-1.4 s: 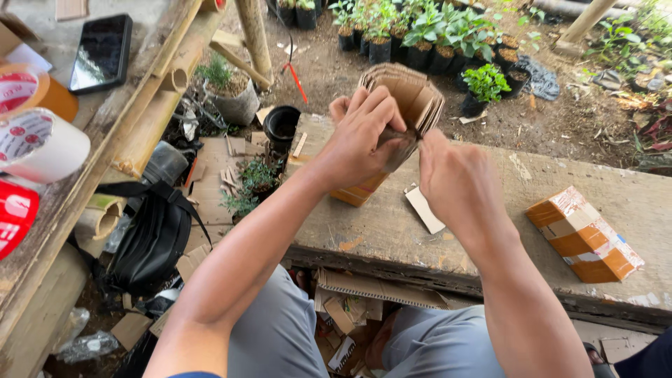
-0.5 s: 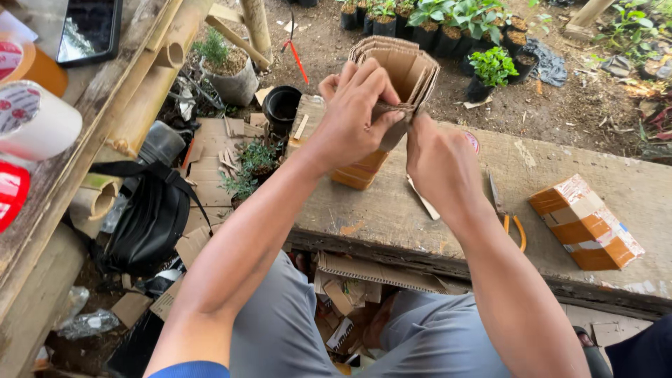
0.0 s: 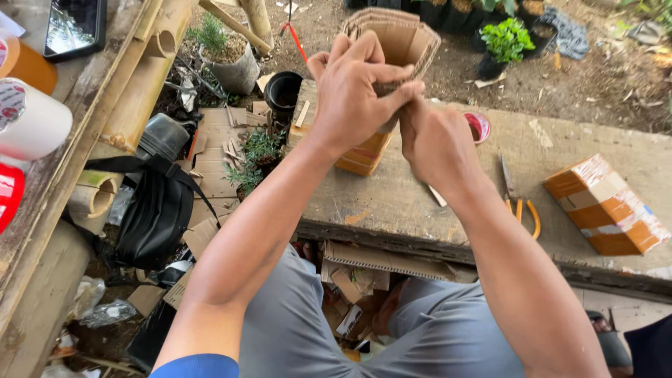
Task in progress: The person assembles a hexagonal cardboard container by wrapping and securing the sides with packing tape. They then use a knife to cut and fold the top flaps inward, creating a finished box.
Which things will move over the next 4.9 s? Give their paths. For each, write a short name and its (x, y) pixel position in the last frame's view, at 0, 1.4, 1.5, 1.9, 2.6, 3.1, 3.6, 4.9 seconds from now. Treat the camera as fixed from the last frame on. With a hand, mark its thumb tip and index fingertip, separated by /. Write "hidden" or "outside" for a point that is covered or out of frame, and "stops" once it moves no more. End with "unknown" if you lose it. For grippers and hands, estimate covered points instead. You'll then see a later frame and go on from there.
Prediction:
tall cardboard box with flaps: (382, 92) (377, 89) (380, 94) (375, 95) (374, 113) (371, 121) (367, 124) (378, 168)
small dark knife blade: hidden (391, 123) (403, 146) (405, 210) (425, 220) stops
left hand: (418, 90)/(406, 68) (421, 95)/(402, 62) (404, 126)/(397, 65) (343, 149)/(357, 133) (354, 163)/(353, 128) (348, 54)/(333, 68) (312, 102)/(331, 114) (381, 129)/(384, 118)
right hand: (404, 113)/(403, 115) (397, 137)/(398, 135) (419, 158)/(423, 160) (412, 209)/(415, 220) (456, 89)/(431, 56) (417, 167)/(403, 143) (397, 199)/(406, 149) (378, 115)/(395, 107)

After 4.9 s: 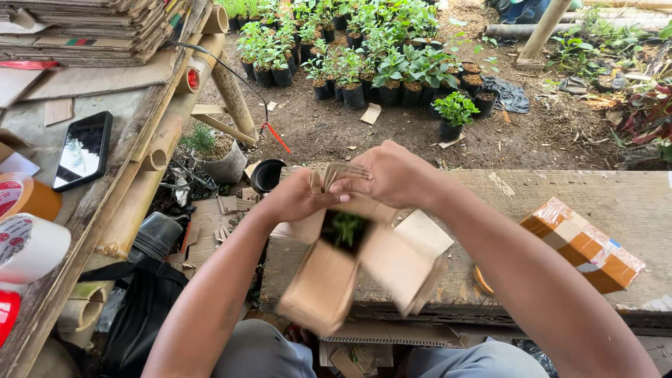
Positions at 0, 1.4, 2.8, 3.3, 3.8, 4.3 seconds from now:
tall cardboard box with flaps: (349, 236) (323, 207) (369, 214) (378, 242) (387, 242) (376, 261)
left hand: (345, 202)/(347, 192) (291, 179)/(284, 191) (360, 242)/(335, 183) (353, 266)/(350, 214) (376, 312)/(375, 258) (356, 289)/(356, 240)
right hand: (335, 195)/(353, 184) (389, 172)/(387, 167) (383, 228)/(367, 227) (386, 273)/(376, 245) (391, 273)/(383, 236) (379, 283)/(373, 236)

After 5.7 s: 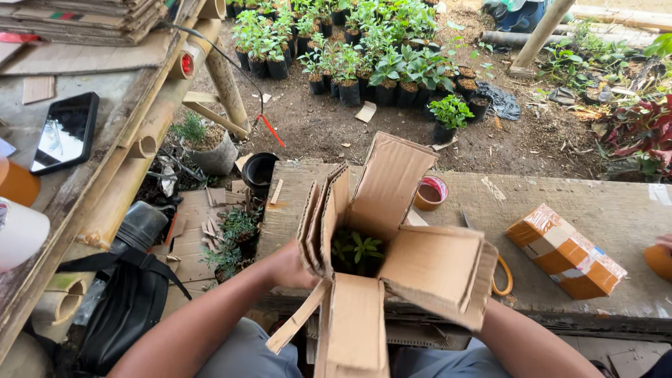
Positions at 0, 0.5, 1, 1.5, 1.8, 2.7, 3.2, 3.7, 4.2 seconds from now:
tall cardboard box with flaps: (365, 252) (364, 258) (354, 232) (350, 241) (353, 229) (360, 223) (350, 220) (351, 227) (344, 256)
orange-handled scissors: (498, 265) (498, 265) (498, 265) (498, 265) (489, 255) (484, 292) (484, 239) (525, 235) (497, 217)
left hand: (331, 284)/(333, 263) (329, 293)/(343, 245) (304, 222)/(314, 207) (293, 194)/(295, 208) (282, 226)/(303, 235) (322, 172)/(302, 142) (279, 175)/(290, 211) (329, 171)/(343, 177) (345, 209)/(362, 211)
right hand: (394, 277)/(389, 248) (395, 260)/(381, 251) (392, 223)/(375, 230) (405, 252)/(395, 229) (490, 276)/(505, 264) (474, 298)/(477, 291) (450, 254)/(444, 241) (507, 265)/(499, 272) (451, 262)/(467, 252)

